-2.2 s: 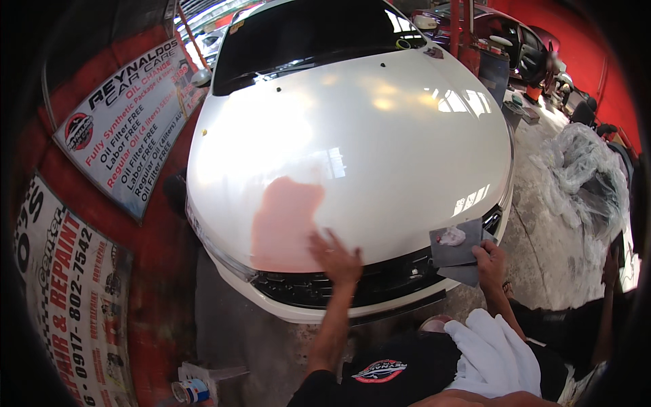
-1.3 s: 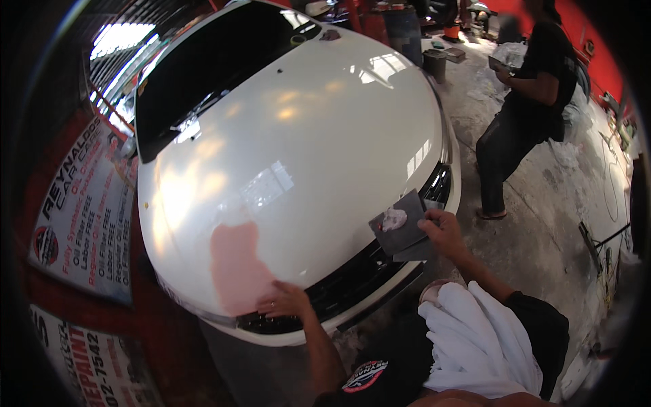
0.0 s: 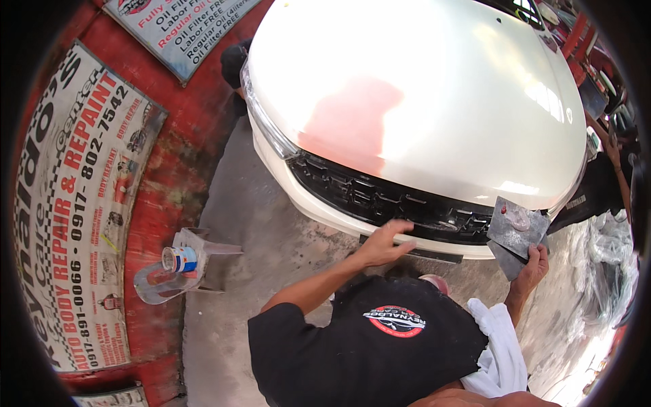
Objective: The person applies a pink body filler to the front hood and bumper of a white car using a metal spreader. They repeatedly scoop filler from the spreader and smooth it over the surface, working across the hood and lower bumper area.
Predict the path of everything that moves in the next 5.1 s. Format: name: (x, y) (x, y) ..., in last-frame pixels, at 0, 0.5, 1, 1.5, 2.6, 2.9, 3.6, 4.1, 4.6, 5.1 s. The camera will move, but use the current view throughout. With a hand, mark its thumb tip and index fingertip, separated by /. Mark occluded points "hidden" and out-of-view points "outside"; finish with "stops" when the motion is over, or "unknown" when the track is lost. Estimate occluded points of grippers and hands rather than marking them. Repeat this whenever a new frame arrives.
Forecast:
metal spreader plate with pink filler blob: (517, 227) (506, 221) (509, 233) (513, 238) (534, 256) (547, 243) (502, 176) (525, 235) (506, 221) (491, 200)
plain metal spreader: (510, 259) (498, 254) (501, 265) (505, 268) (524, 284) (536, 274) (507, 216) (519, 267) (506, 259) (494, 242)
left hand: (412, 243)/(412, 228) (286, 158)/(291, 173) (301, 145)/(314, 149) (416, 184)/(427, 193) (307, 116)/(281, 111) (453, 187)/(447, 147) (435, 173)/(426, 145) (308, 118)/(281, 116) (299, 153)/(283, 138) (395, 195)/(378, 169)
right hand: (534, 246)/(530, 246) (522, 240)/(518, 240) (524, 250)/(518, 252) (527, 254)/(523, 258) (545, 277)/(540, 280) (560, 264)/(555, 261) (527, 197)/(521, 193) (541, 257)/(536, 248) (527, 240)/(523, 239) (518, 217)/(516, 216)

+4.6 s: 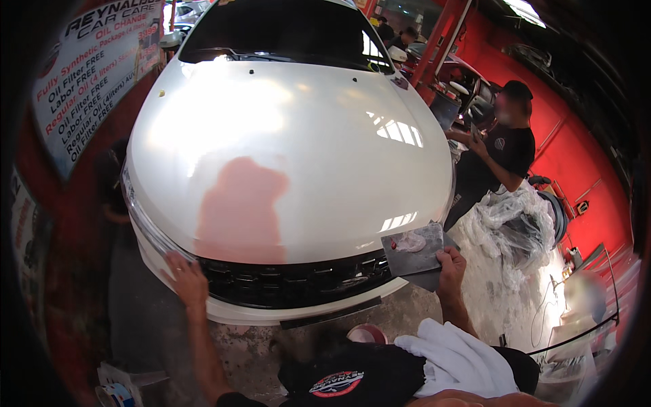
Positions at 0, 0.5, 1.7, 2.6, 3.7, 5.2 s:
metal spreader plate with pink filler blob: (414, 249) (394, 241) (392, 241) (406, 263) (402, 255) (372, 304)
plain metal spreader: (429, 276) (413, 270) (412, 264) (424, 288) (419, 280) (394, 326)
left hand: (197, 263)/(177, 250) (303, 275)/(280, 257) (290, 261)/(266, 254) (198, 242)/(176, 237) (220, 290)/(224, 299) (209, 257)/(193, 252)
right hand: (439, 252)/(435, 254) (424, 241)/(420, 241) (418, 239)/(414, 239) (430, 264)/(425, 266) (429, 253)/(427, 255) (399, 299)/(397, 303)

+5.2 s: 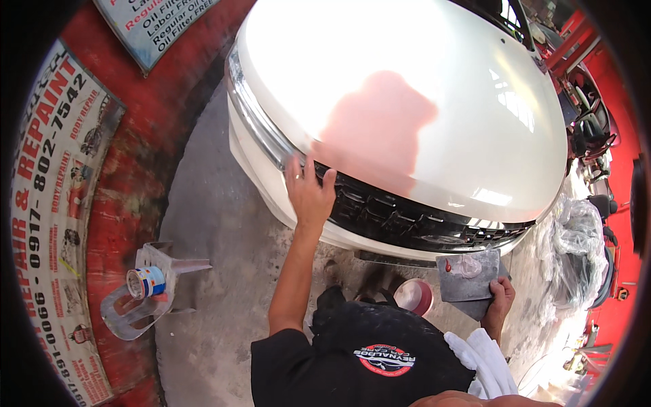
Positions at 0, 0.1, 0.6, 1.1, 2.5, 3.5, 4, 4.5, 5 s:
metal spreader plate with pink filler blob: (469, 276) (473, 277) (490, 282) (478, 276) (492, 255) (495, 259) (501, 263) (499, 264) (499, 257)
plain metal spreader: (476, 306) (478, 308) (491, 312) (484, 308) (496, 287) (501, 290) (503, 294) (502, 295) (502, 289)
left hand: (330, 165)/(309, 154) (351, 167)/(321, 148) (353, 183)/(335, 154) (415, 186)/(398, 159) (421, 209)/(401, 181) (344, 175)/(328, 154) (343, 168)/(322, 150) (325, 164)/(302, 152) (335, 165)/(315, 147)
right hand: (494, 283)/(490, 286) (498, 284)/(494, 286) (512, 291)/(508, 295) (500, 285)/(497, 289) (515, 263)/(511, 265) (519, 266)/(515, 270) (524, 270)/(520, 272) (522, 271)/(519, 276) (522, 265)/(518, 268)

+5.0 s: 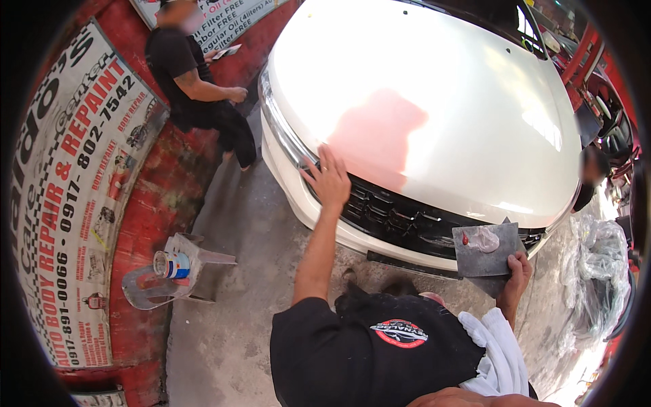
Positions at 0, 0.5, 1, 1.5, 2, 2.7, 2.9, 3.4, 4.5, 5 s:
metal spreader plate with pink filler blob: (487, 249) (485, 248) (477, 251) (476, 257) (478, 262) (500, 271) (504, 272) (503, 274) (489, 240) (469, 239)
plain metal spreader: (491, 283) (490, 282) (483, 285) (480, 291) (483, 296) (501, 303) (502, 304) (501, 306) (493, 273) (476, 272)
left hand: (341, 163)/(325, 148) (409, 214)/(400, 190) (421, 211)/(408, 184) (353, 168)/(332, 157) (326, 154)/(308, 141) (338, 158)/(320, 144) (390, 188)/(372, 171) (367, 173)/(347, 160) (397, 297)/(403, 293) (334, 205)/(330, 198)
right hand: (512, 258)/(508, 262) (510, 258)/(508, 263) (502, 261)/(498, 266) (500, 269)/(497, 272) (502, 273)/(499, 276) (523, 282)/(519, 286) (526, 284)/(522, 286) (524, 286)/(519, 289) (512, 248)/(510, 249) (495, 246)/(493, 249)

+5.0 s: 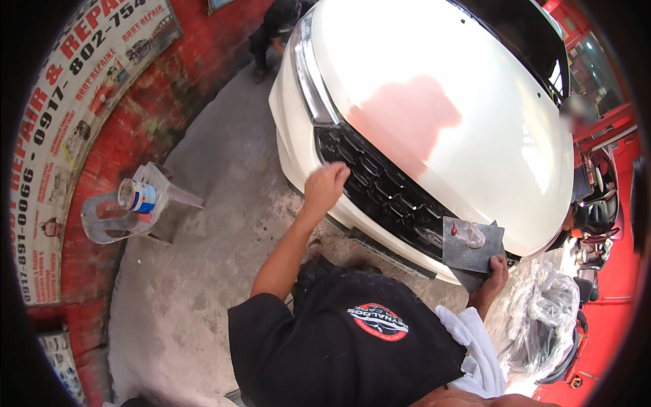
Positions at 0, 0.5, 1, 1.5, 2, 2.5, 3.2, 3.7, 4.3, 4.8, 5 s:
metal spreader plate with pink filler blob: (472, 245) (464, 251) (458, 251) (480, 249) (498, 255) (496, 270) (497, 269) (500, 277) (499, 268) (491, 248) (479, 250)
plain metal spreader: (471, 278) (459, 284) (454, 284) (478, 280) (493, 285) (493, 298) (493, 297) (495, 304) (496, 295) (472, 281) (462, 287)
left hand: (348, 172)/(344, 164) (378, 139)/(350, 112) (375, 112)/(345, 97) (364, 109)/(344, 92) (429, 186)/(415, 163) (461, 222)/(455, 196) (446, 200)/(427, 179) (375, 114)/(342, 111) (458, 208)/(433, 189) (481, 274)/(484, 245) (474, 270)/(475, 258)
right hand: (494, 259)/(491, 261) (484, 266)/(482, 269) (481, 266)/(478, 266) (499, 262)/(497, 263) (516, 267)/(512, 269) (513, 283)/(509, 284) (513, 281)/(509, 283) (514, 290)/(511, 293) (515, 279)/(512, 280) (492, 265)/(487, 261) (481, 269)/(474, 267)

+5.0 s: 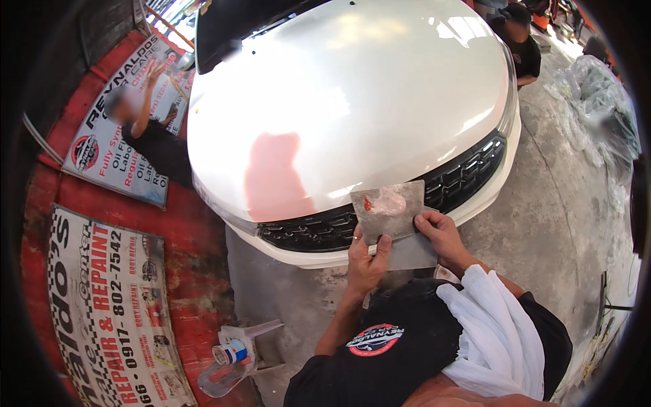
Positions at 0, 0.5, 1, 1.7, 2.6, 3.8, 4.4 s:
metal spreader plate with pink filler blob: (389, 212) (380, 223) (383, 229) (411, 239) (368, 225) (321, 311) (238, 324)
plain metal spreader: (412, 251) (436, 239) (466, 233) (439, 218) (442, 233) (383, 308) (272, 338)
left hand: (389, 238)/(387, 223) (357, 235)/(357, 216) (357, 220)/(378, 206) (399, 233)/(409, 216) (352, 219)/(350, 206) (312, 301)/(318, 286) (232, 323)/(231, 312)
right hand: (417, 219)/(412, 222) (436, 233)/(436, 231) (470, 230)/(486, 206) (444, 250)/(427, 221) (459, 258)/(440, 239) (385, 321)/(367, 306) (288, 354)/(261, 345)

